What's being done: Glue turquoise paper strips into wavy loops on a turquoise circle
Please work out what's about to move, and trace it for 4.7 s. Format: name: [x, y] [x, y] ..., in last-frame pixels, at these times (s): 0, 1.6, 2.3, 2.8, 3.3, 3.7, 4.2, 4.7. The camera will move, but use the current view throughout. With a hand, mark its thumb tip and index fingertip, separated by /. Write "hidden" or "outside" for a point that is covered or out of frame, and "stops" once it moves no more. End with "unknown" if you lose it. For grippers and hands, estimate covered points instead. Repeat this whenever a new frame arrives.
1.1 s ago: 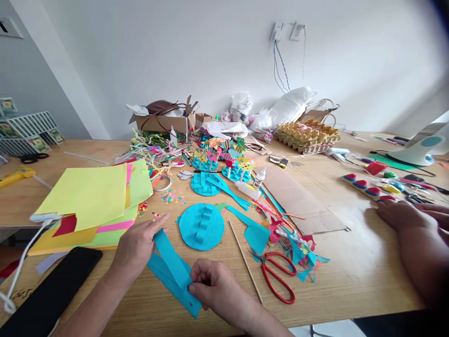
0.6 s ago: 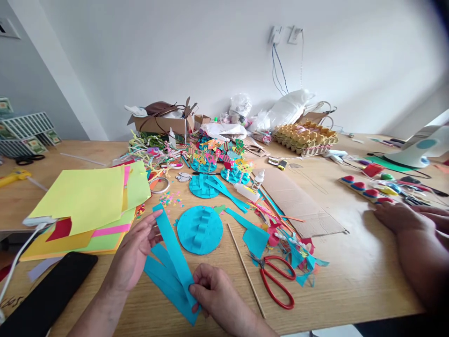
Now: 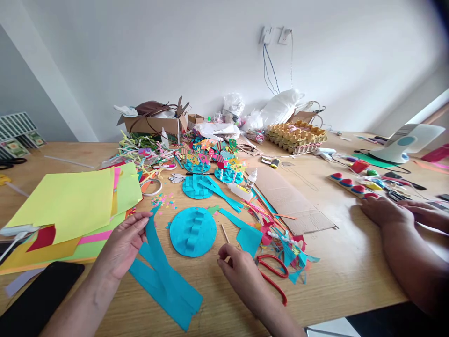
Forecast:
long turquoise paper strip: [161, 262] [167, 258] [156, 263] [131, 285] [152, 243] stops
white glue bottle: [240, 192] [240, 192] [244, 187] [231, 196] [237, 192] [245, 185] [267, 167] [293, 165]
pair of narrow turquoise paper strips: [222, 194] [222, 194] [222, 194] [222, 194] [222, 194] [224, 195] [234, 197] [234, 197]
left hand: [150, 218]/[149, 212] [160, 228]/[159, 219] [157, 233]/[156, 227] [151, 236]/[154, 231] [175, 206]/[180, 195] [219, 187]/[213, 179] [225, 181]/[224, 181] [230, 181]/[228, 180]
right hand: [221, 262]/[215, 261] [256, 191]/[254, 189] [247, 196]/[248, 187] [237, 208]/[237, 200] [241, 203]/[241, 200] [246, 199]/[244, 196] [267, 184]/[261, 180] [294, 184]/[282, 179]

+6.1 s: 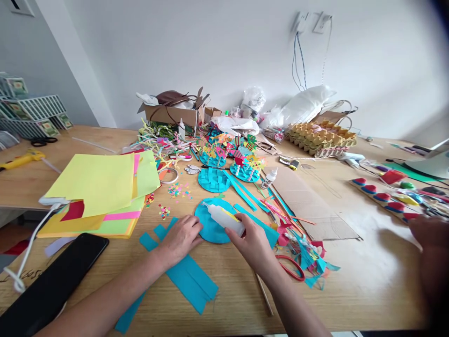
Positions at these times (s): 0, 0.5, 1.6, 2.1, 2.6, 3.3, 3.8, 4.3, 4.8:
white glue bottle: [224, 219] [215, 224] [213, 225] [213, 222] [212, 218] [214, 205] [206, 196] [204, 190] [205, 189]
right hand: [226, 227]/[230, 218] [219, 233]/[223, 220] [217, 234]/[219, 218] [217, 230]/[217, 217] [215, 228]/[217, 216] [218, 210]/[220, 197] [207, 199]/[205, 186] [195, 199]/[201, 187] [197, 199]/[203, 190]

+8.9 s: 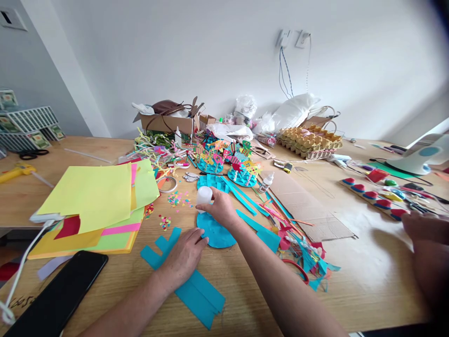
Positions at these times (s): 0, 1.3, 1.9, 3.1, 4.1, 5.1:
white glue bottle: [204, 198] [204, 198] [204, 200] [204, 198] [204, 198] [234, 200]
right hand: [196, 207]/[204, 201] [196, 208]/[205, 201] [197, 209]/[205, 202] [196, 207]/[203, 200] [196, 206]/[205, 202] [233, 198]/[233, 195]

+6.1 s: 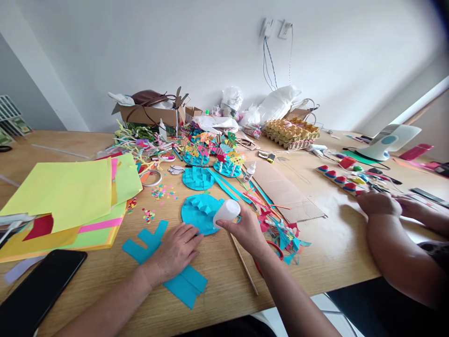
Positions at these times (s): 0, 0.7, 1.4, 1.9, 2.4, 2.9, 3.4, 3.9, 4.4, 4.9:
left hand: [195, 247]/[206, 238] [195, 249]/[205, 239] [195, 249]/[205, 240] [195, 248]/[205, 240] [194, 249]/[205, 240] [195, 248]/[205, 239] [193, 249]/[204, 240] [203, 251]/[211, 236] stops

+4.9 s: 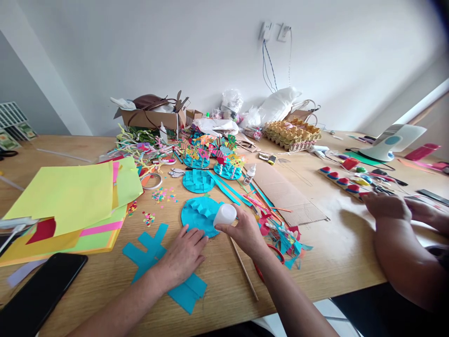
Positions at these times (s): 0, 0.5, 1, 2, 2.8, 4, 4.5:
white glue bottle: [224, 216] [223, 217] [239, 213] [220, 202] [204, 206] stops
left hand: [202, 255]/[210, 240] [202, 254]/[210, 240] [198, 255]/[205, 242] [183, 253]/[193, 246] [188, 247]/[196, 237] stops
right hand: [215, 223]/[222, 216] [215, 224]/[222, 217] [238, 213]/[238, 209] [214, 204]/[217, 202] [195, 215]/[202, 206] stops

